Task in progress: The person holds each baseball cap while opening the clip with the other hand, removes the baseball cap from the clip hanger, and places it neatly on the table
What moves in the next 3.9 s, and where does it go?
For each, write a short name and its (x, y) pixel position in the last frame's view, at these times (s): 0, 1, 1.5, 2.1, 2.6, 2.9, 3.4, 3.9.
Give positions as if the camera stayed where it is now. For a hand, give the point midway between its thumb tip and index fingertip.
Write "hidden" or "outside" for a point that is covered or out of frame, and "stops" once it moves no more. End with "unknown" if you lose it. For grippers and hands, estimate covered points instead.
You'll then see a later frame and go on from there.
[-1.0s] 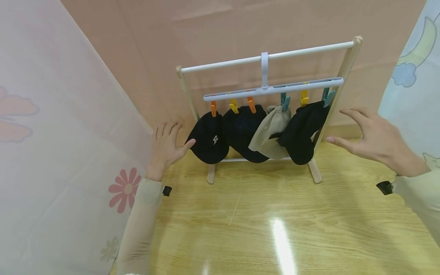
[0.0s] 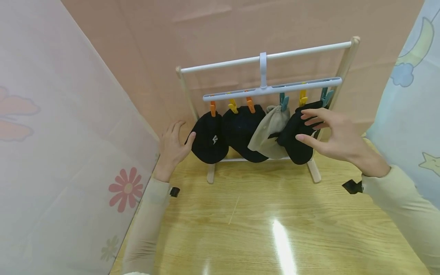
left hand: (192, 126) (195, 126) (198, 125) (199, 126) (202, 126) stops
right hand: (306, 126) (268, 123) (258, 123) (247, 119) (239, 119) (233, 119) (225, 117) (221, 113)

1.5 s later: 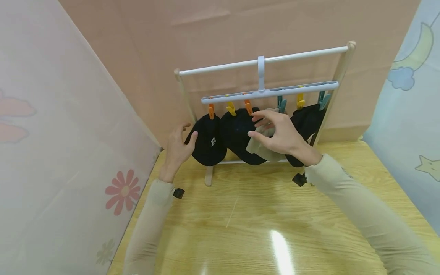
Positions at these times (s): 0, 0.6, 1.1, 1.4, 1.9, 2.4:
right hand: (255, 125) (245, 122) (237, 122) (231, 122) (223, 120) (219, 115)

